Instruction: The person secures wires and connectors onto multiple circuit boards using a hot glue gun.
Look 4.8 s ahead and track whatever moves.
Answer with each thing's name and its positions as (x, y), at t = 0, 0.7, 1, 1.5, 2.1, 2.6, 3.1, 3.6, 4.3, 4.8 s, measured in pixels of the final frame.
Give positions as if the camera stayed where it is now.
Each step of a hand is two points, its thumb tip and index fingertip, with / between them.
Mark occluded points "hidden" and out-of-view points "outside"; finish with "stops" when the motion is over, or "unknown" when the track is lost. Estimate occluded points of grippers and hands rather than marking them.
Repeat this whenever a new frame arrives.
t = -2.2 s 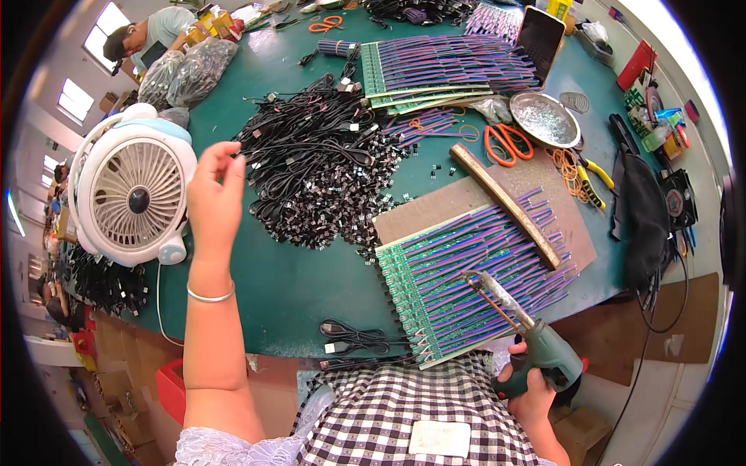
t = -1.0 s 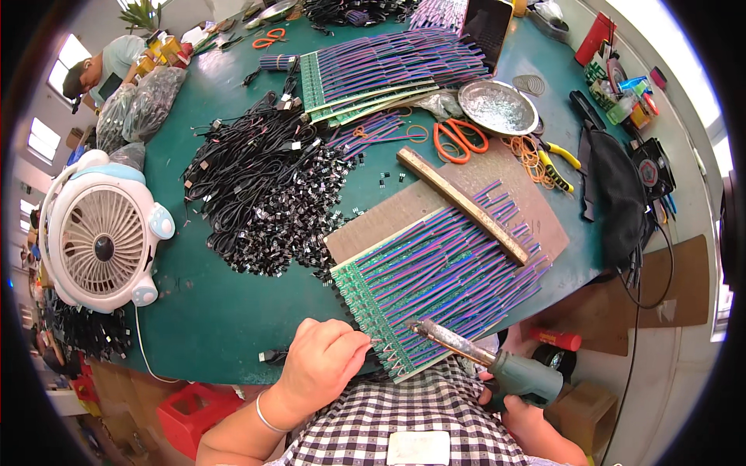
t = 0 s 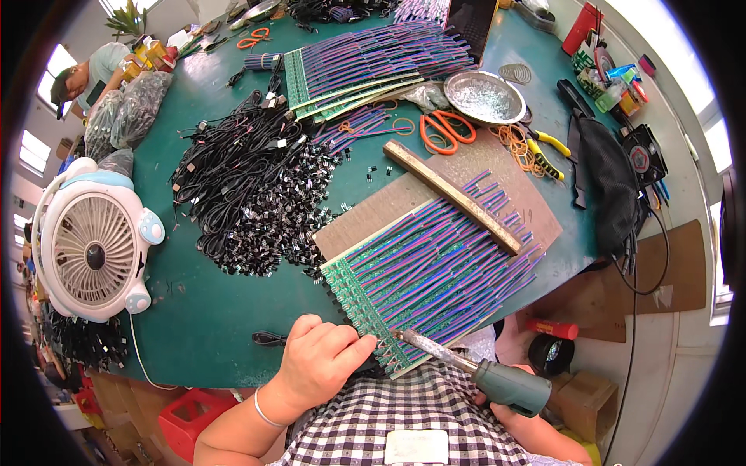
green soldering gun: (506, 384) (498, 386) (496, 386) (507, 381) (508, 377) (441, 305) (449, 309) (460, 308) (505, 377) (496, 381)
left hand: (356, 349)/(368, 342) (358, 347)/(368, 340) (361, 346)/(369, 340) (360, 345)/(368, 341) (371, 340)/(371, 338) (375, 340)/(375, 337) (371, 337)/(373, 333) (362, 352)/(369, 341) (369, 339)/(364, 337) (368, 336)/(364, 337)
right hand: (479, 403)/(486, 379) (471, 404)/(475, 387) (470, 405)/(475, 387) (477, 398)/(483, 379) (478, 392)/(483, 374) (435, 343)/(421, 294) (435, 350)/(418, 301) (456, 346)/(423, 300) (487, 405)/(491, 362) (470, 403)/(474, 380)

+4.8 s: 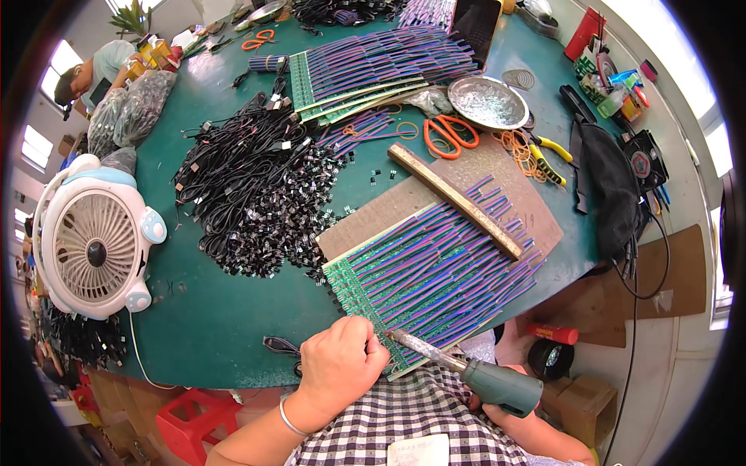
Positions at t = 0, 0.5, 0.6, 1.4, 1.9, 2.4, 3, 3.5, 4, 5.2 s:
green soldering gun: (497, 384) (496, 384) (505, 378) (526, 352) (517, 353) (520, 364) (542, 338) (557, 375) (539, 347) (425, 335)
black USB cable: hidden hidden hidden hidden (237, 190) (219, 196) (219, 300) (219, 300) (219, 300) (357, 370)
left hand: (369, 338)/(365, 340) (368, 339)/(365, 340) (367, 340)/(364, 340) (242, 213)/(239, 211) (238, 201)/(235, 185) (225, 193)/(216, 192) (307, 384)/(303, 378) (320, 343)/(319, 330) (300, 397)/(303, 383) (374, 383)/(378, 378)
right hand: (470, 407)/(474, 383) (469, 402)/(472, 383) (478, 400)/(475, 382) (517, 376)/(505, 346) (505, 381)/(495, 345) (506, 390)/(499, 355) (528, 369)/(510, 339) (548, 399)/(533, 366) (531, 370)/(506, 347) (397, 383)/(394, 356)

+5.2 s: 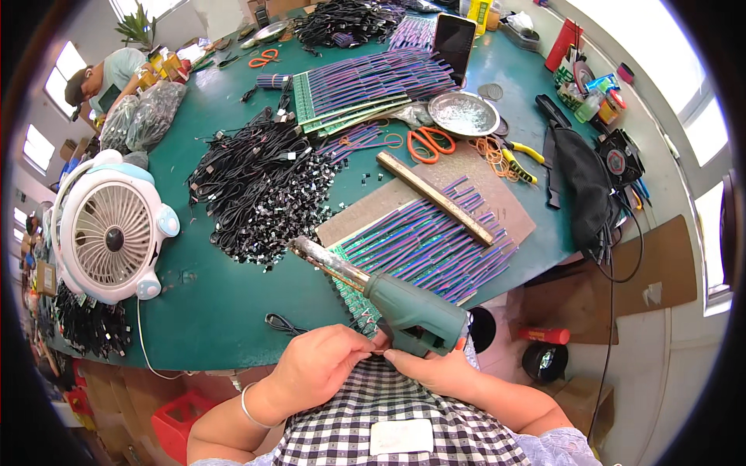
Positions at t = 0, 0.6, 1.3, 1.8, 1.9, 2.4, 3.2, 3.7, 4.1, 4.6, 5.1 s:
green soldering gun: (408, 310) (421, 304) (491, 365) (481, 369) (489, 367) (483, 369) (490, 362) (486, 368) (479, 370) (478, 369) (470, 371)
black USB cable: (350, 353) (336, 357) (281, 335) (280, 332) (278, 331) (273, 330) stops
left hand: (363, 354)/(367, 348) (349, 341)/(353, 332) (352, 313)/(350, 310) (352, 312)/(351, 309) (350, 314)/(351, 310) (347, 317)/(355, 314) (348, 316)/(355, 314) stops
right hand: (384, 354)/(381, 330) (402, 335)/(410, 308) (462, 383)/(461, 357) (456, 387)/(457, 368) (458, 385)/(459, 368) (455, 387)/(458, 367) (457, 377)/(463, 356) (459, 390)/(462, 366) (455, 388)/(459, 366) (454, 384)/(460, 361) (450, 393)/(459, 358)

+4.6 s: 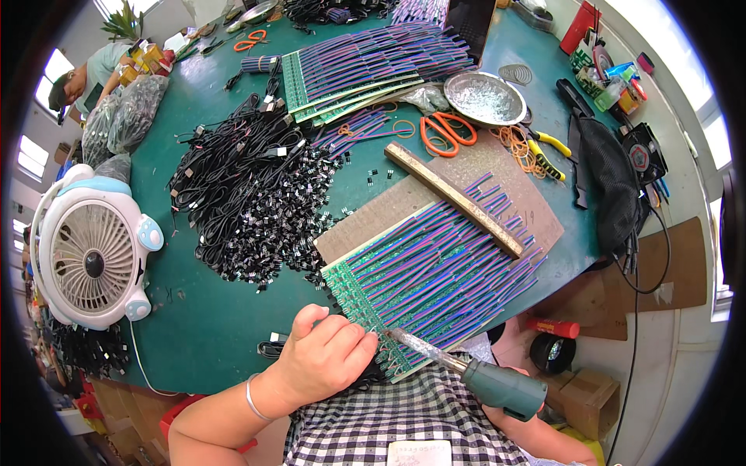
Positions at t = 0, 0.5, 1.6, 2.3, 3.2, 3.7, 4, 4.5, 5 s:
green soldering gun: (498, 387) (489, 389) (535, 336) (530, 328) (446, 321) (430, 321) (502, 323) (504, 377) (510, 345)
black USB cable: (273, 347) (273, 349) (313, 343) (313, 343) hidden hidden hidden hidden hidden
black USB cable: hidden hidden hidden (230, 303) (383, 376) (380, 378) (343, 357) (280, 338) (274, 339)
left hand: (362, 344)/(367, 342) (361, 344)/(366, 342) (292, 280)/(288, 278) (226, 324)/(222, 311) (392, 377)/(389, 372) (378, 384)/(390, 373) (347, 345)/(350, 340) (355, 338)/(362, 329) (352, 331)/(350, 328)
right hand: (472, 402)/(479, 380) (467, 411)/(478, 376) (512, 359)/(504, 332) (507, 356)/(494, 331) (410, 373)/(406, 349) (400, 369)/(401, 350) (448, 363)/(452, 332) (471, 403)/(469, 379) (474, 379)/(466, 350)

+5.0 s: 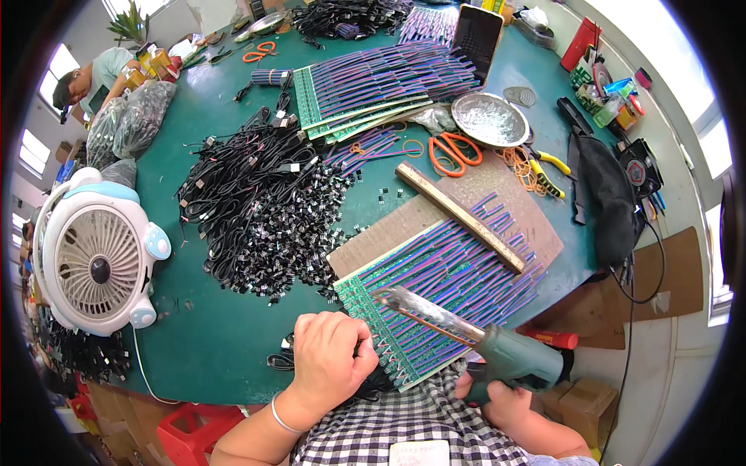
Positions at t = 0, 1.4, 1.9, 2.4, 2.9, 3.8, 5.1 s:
green soldering gun: (513, 354) (431, 311) (518, 359) (500, 386) (494, 384) (497, 388) (518, 348)
black USB cable: (287, 349) (292, 352) (289, 335) (290, 334) (290, 334) (293, 334) (323, 334)
left hand: (363, 342)/(362, 339) (382, 371)/(385, 366) (361, 342)/(369, 334) (362, 344)/(370, 337) (362, 344)/(369, 338) (365, 351)/(373, 342) (250, 224)/(246, 225)
right hand: (479, 387)/(471, 360) (399, 367)/(399, 352) (481, 386)/(479, 351) (472, 407)/(470, 390) (469, 400)/(468, 383) (470, 406)/(470, 387) (502, 372)/(505, 342)

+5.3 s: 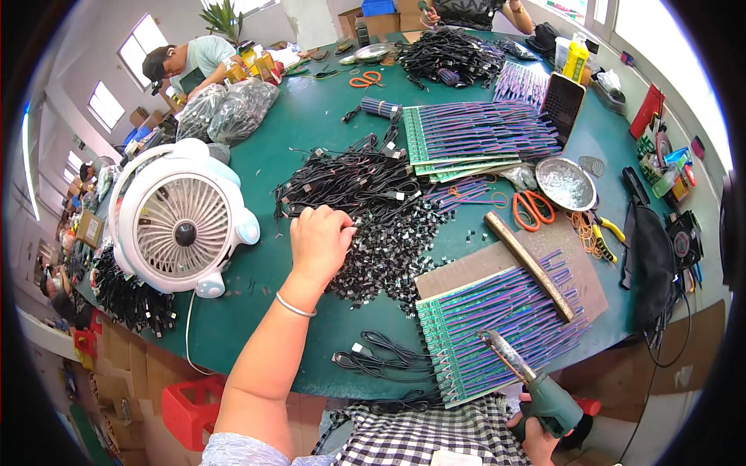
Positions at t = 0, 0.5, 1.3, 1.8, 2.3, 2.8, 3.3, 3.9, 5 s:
green soldering gun: (550, 400) (559, 360) (502, 353) (553, 413) (536, 415) (525, 414) (521, 414) (533, 414) (520, 413)
black USB cable: (347, 225) (389, 316) (440, 383) (408, 356) (357, 335) stops
left hand: (351, 228)/(346, 226) (390, 317)/(404, 315) (441, 397)/(452, 391) (419, 353)/(419, 350) (427, 347)/(424, 343) stops
right hand: (528, 417)/(535, 394) (523, 388)/(524, 362) (463, 383)/(468, 374) (520, 429)/(519, 408) (511, 427)/(509, 411) (501, 428)/(501, 413) (498, 427)/(501, 408) (509, 424)/(510, 405) (498, 427)/(505, 404)

